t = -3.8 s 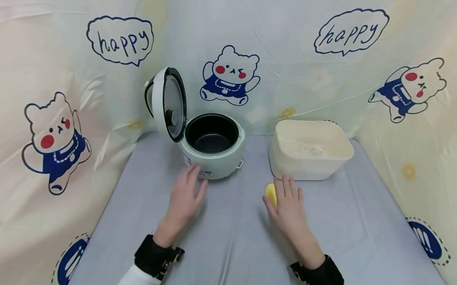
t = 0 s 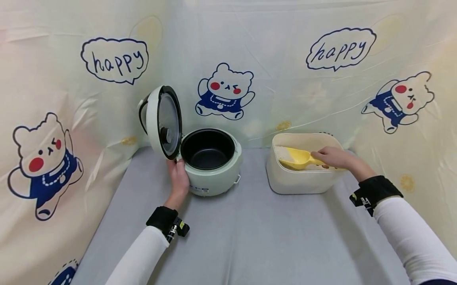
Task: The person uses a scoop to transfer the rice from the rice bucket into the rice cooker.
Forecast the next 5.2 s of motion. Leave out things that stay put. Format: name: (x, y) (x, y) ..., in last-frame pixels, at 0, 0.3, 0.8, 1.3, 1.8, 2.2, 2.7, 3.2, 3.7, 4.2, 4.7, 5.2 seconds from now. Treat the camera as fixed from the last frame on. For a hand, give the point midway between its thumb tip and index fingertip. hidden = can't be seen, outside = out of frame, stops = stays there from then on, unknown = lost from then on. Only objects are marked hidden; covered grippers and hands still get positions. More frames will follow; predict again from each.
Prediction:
yellow plastic scoop: (303, 159) (309, 155) (314, 147) (294, 140) (258, 136) (243, 137) (236, 131) (229, 127) (239, 133) (273, 137) (314, 147) (323, 154)
right hand: (309, 161) (317, 156) (324, 154) (302, 143) (266, 134) (250, 132) (244, 126) (240, 124) (251, 129) (289, 138) (328, 150) (333, 158)

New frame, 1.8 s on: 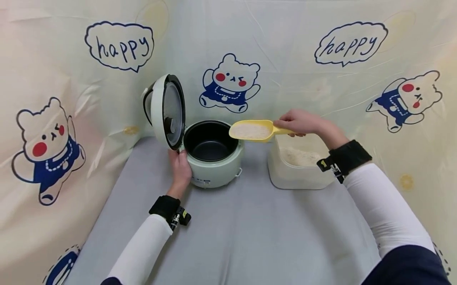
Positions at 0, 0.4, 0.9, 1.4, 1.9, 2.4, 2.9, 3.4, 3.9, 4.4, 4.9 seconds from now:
yellow plastic scoop: (263, 131) (248, 131) (241, 125) (234, 121) (244, 127) (278, 132) (318, 143) (326, 151) (327, 152) (320, 155) (312, 156)
right hand: (271, 129) (255, 126) (249, 119) (245, 117) (256, 123) (294, 134) (332, 147) (337, 155) (342, 154) (333, 158) (322, 162)

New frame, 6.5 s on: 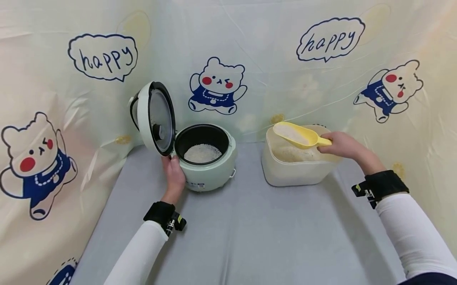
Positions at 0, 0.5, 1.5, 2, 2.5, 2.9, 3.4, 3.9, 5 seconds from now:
yellow plastic scoop: (306, 138) (283, 130) (235, 125) (230, 118) (226, 127) (221, 133) (225, 134) (262, 132) (318, 150)
right hand: (313, 149) (290, 141) (247, 123) (242, 117) (238, 127) (232, 132) (238, 137) (277, 139) (325, 148)

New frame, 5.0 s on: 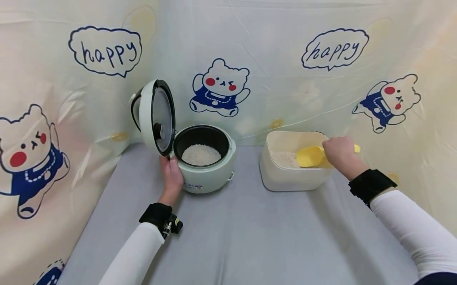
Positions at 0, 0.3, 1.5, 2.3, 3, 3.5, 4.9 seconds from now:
yellow plastic scoop: (318, 156) (316, 157) (300, 159) (296, 156) (309, 145) (293, 144) (234, 131)
right hand: (325, 155) (324, 158) (305, 166) (302, 165) (315, 160) (298, 158) (245, 132)

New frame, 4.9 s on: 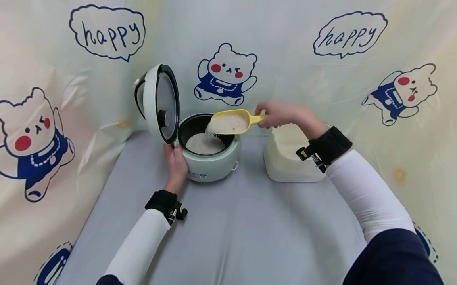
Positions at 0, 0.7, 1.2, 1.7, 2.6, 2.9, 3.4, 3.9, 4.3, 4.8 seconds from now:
yellow plastic scoop: (240, 121) (227, 123) (229, 125) (242, 127) (316, 136) (325, 145) (319, 148) (309, 150) (306, 151) (302, 150)
right hand: (251, 123) (239, 125) (242, 128) (258, 132) (328, 144) (336, 151) (327, 152) (317, 154) (312, 156) (308, 156)

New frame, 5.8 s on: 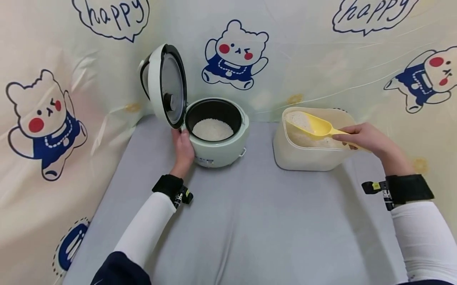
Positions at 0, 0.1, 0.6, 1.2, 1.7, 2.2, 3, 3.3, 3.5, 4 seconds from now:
yellow plastic scoop: (319, 128) (321, 127) (323, 122) (294, 117) (261, 115) (248, 113) (237, 108) (238, 111) (243, 113) (273, 114)
right hand: (328, 137) (330, 137) (332, 135) (303, 126) (274, 118) (259, 117) (246, 113) (251, 116) (255, 120) (283, 128)

